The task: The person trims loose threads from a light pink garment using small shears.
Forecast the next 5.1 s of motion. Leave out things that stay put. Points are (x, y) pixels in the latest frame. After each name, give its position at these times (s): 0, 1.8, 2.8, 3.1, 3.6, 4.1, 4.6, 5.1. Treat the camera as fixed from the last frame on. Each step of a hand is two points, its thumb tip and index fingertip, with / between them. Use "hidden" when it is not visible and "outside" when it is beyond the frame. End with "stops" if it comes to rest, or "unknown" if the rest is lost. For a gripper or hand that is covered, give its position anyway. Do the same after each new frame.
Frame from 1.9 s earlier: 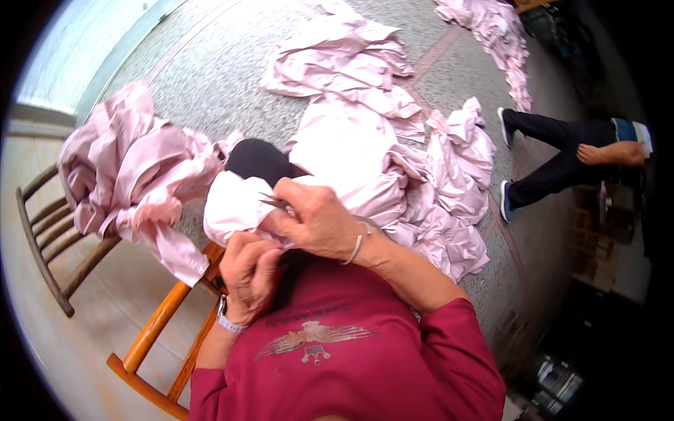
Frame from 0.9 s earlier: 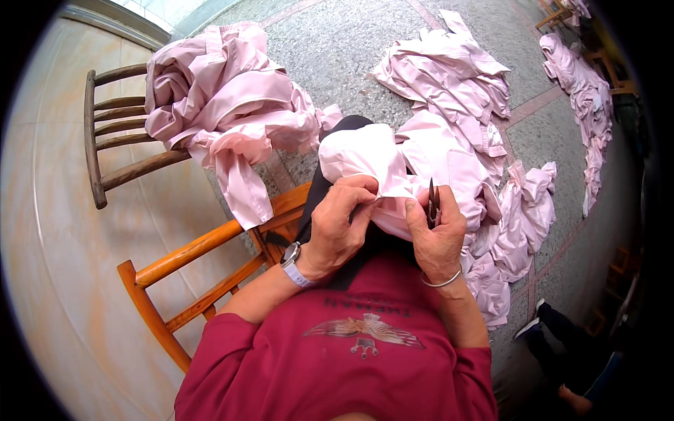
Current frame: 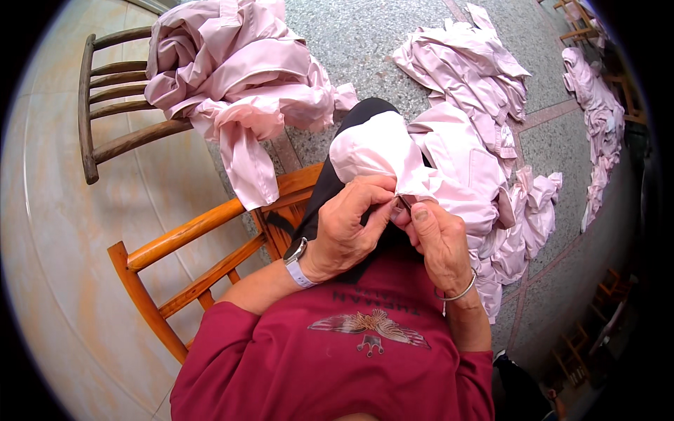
light pink garment: (416, 166) (414, 166) (411, 166) (412, 169) (414, 161) (444, 155) (468, 178) (439, 232)
small dark thread shears: (408, 206) (416, 200) (397, 199) (449, 200) (459, 170) (460, 222) (474, 244) (455, 235)
left hand: (391, 203)/(387, 193) (389, 207)/(382, 202) (387, 215)/(385, 213) (386, 216)/(384, 213) (380, 198)/(375, 184) (403, 174)/(396, 149) (427, 199)/(434, 173) (419, 210)/(420, 214)
right hand: (418, 206)/(403, 223) (428, 194)/(413, 218) (413, 192)/(404, 215) (459, 187)/(434, 202) (439, 170)/(440, 167) (430, 209)/(440, 203) (461, 231)/(471, 216) (434, 245)/(423, 236)

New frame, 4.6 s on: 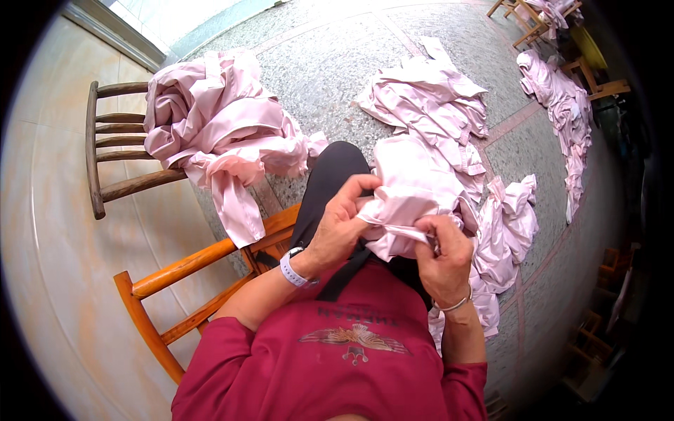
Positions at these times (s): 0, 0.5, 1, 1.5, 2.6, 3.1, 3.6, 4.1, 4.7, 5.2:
light pink garment: (416, 189) (401, 239) (389, 262) (379, 221) (370, 225) (371, 213) (349, 238) (351, 245) stops
small dark thread shears: (434, 243) (415, 240) (416, 241) (422, 223) (439, 186) (410, 214) (377, 242) (405, 247) (360, 277) (359, 277)
left hand: (383, 213)/(387, 192) (379, 223)/(382, 227) (361, 233)/(372, 248) (331, 212)/(338, 205) (323, 233)/(375, 223) (328, 230)/(346, 217) (328, 234)/(331, 228) (323, 246)/(329, 251) (327, 247)/(337, 253) (325, 250)/(337, 256)
right hand: (421, 236)/(425, 220) (398, 251)/(388, 245) (395, 248)/(388, 246) (396, 224)/(387, 211) (407, 186)/(400, 182) (384, 219)/(386, 209) (361, 232)/(363, 224) (378, 251)/(377, 245) (354, 283)/(348, 266) (355, 286)/(348, 265)

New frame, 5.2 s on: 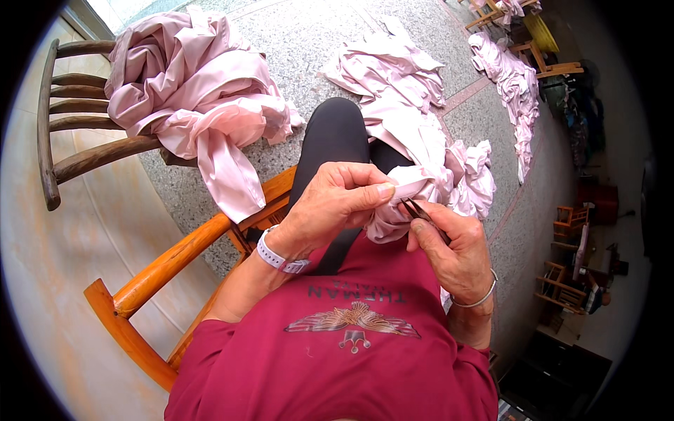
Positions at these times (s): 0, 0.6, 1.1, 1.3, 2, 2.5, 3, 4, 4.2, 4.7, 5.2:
light pink garment: (417, 179) (421, 177) (418, 178) (418, 179) (419, 174) (418, 176) (418, 175) (415, 168) (411, 170) (425, 174) (430, 185)
small dark thread shears: (419, 214) (417, 204) (430, 209) (423, 211) (422, 200) (440, 202) (421, 205) (430, 188) (434, 189) (461, 180) (462, 200)
left hand: (389, 187)/(397, 195) (390, 186)/(398, 197) (391, 180)/(398, 192) (391, 181)/(398, 193) (393, 184)/(401, 199) (389, 177)/(396, 181) (391, 180)/(397, 185) (393, 179)/(400, 185) (397, 181)/(400, 181) (400, 185)/(400, 179) (405, 197)/(408, 203)
right hand: (417, 224)/(405, 204) (412, 212)/(404, 210) (424, 219)/(409, 210) (421, 221)/(407, 205) (416, 211)/(411, 218) (433, 207)/(425, 216) (421, 215)/(412, 221) (419, 199)/(420, 207) (412, 198)/(422, 190) (441, 178)/(447, 182) (441, 201)/(440, 200)

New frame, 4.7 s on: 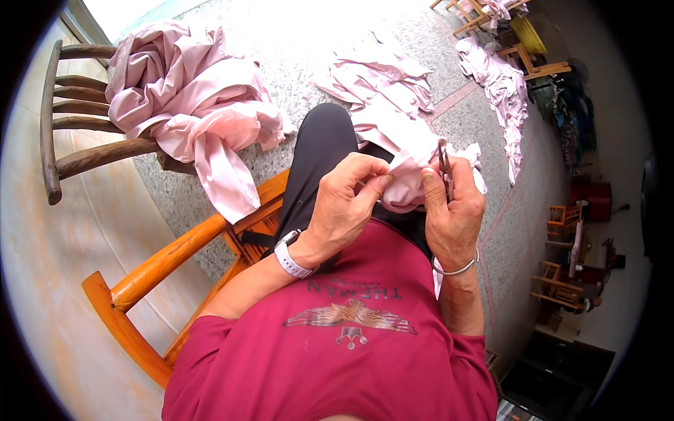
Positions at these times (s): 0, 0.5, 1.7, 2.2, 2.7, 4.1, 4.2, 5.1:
small dark thread shears: (445, 173) (448, 192) (418, 201) (433, 187) (422, 196) (415, 197) stops
left hand: (388, 180)/(388, 175) (393, 190)/(396, 196) (397, 184)/(397, 195) (393, 186)/(401, 191) (390, 182)/(405, 184) (385, 175)/(392, 185) stops
right hand: (426, 171)/(432, 175) (427, 193)/(427, 193) (417, 209)/(407, 213) (427, 198)/(415, 206) (422, 206)/(411, 203) (414, 204)/(413, 215) stops

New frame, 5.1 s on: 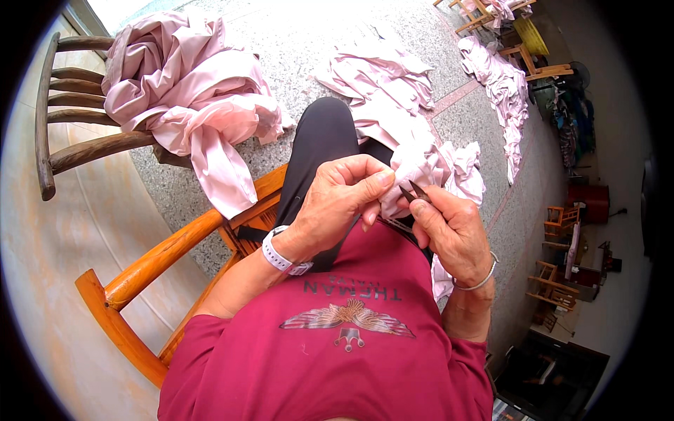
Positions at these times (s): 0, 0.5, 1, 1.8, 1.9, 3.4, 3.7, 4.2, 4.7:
light pink garment: (414, 164) (410, 158) (408, 162) (407, 159) (405, 159) (403, 158) (402, 162) (432, 157) (443, 184)
small dark thread shears: (416, 195) (412, 182) (419, 188) (417, 174) (422, 171) (413, 179) (426, 202) (465, 182) (511, 232)
left hand: (387, 173)/(393, 186) (394, 184)/(396, 194) (383, 166)/(394, 175) (389, 173)/(397, 185) (389, 173)/(397, 186) (381, 168)/(389, 179) (371, 152)/(378, 163) (399, 196)/(407, 166) (390, 188)/(412, 160)
right hand: (416, 204)/(411, 216) (410, 192)/(405, 210) (417, 196)/(405, 198) (419, 183)/(405, 194) (421, 179)/(407, 193) (401, 189)/(400, 203) (397, 204)/(414, 194) (449, 181)/(452, 181) (467, 233)/(472, 219)

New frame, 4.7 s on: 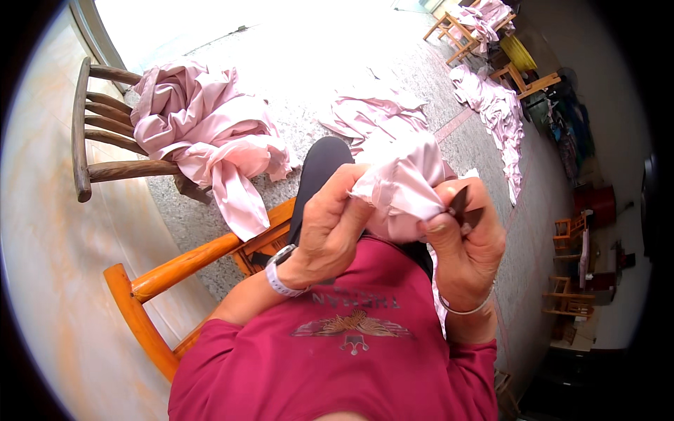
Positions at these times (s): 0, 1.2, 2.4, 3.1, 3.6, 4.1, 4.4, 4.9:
light pink garment: (405, 184) (392, 191) (401, 190) stops
small dark thread shears: (463, 210) (397, 226) (405, 221) (405, 221) (404, 220) (405, 208) (412, 216) (406, 219)
left hand: (368, 193)/(385, 173) (363, 193)/(362, 194) (386, 215)/(385, 202) (387, 215)/(387, 200) (387, 214)/(387, 202) (391, 222)/(391, 215) (390, 214)/(391, 206) (387, 215)/(389, 210)
right hand: (424, 214)/(431, 206) (381, 228)/(382, 230) (403, 230)/(396, 222) (405, 231)/(397, 224) (404, 229)/(395, 224) (403, 218)/(400, 231) (413, 224)/(406, 237) (407, 228)/(401, 233)

